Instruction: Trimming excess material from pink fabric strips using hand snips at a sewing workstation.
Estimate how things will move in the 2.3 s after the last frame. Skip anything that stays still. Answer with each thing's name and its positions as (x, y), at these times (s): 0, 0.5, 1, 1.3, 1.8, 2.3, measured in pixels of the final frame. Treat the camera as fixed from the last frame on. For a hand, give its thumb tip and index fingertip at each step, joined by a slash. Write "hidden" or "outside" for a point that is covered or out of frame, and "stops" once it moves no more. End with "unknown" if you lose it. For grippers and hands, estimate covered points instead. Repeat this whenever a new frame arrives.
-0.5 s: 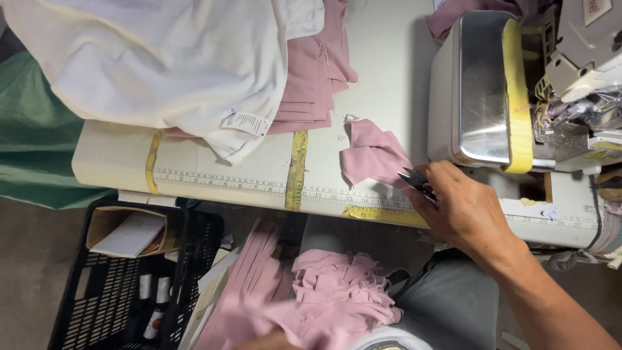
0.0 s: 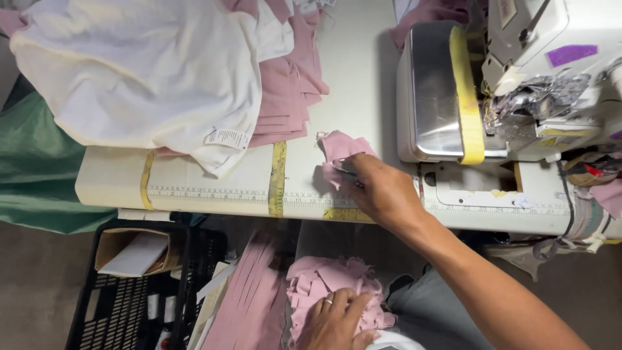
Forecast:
black hand snips: (347, 174) (353, 210) (347, 161) (337, 191) (318, 186) (331, 185)
small pink fabric piece: (335, 173) (341, 202) (330, 207) (323, 208) (317, 212) (329, 207)
small pink fabric piece: (344, 146) (344, 146) (338, 147) (340, 153) (340, 153) (342, 160)
left hand: (371, 333)/(369, 294) (334, 220)/(338, 213) (291, 216)/(292, 216) (293, 215)/(293, 217) (300, 222)/(301, 219) (330, 206)/(327, 182)
right hand: (354, 186)/(351, 167) (338, 217)/(340, 212) (346, 173)/(347, 153) (349, 200)/(347, 191) (323, 194)/(338, 188) (332, 195)/(343, 187)

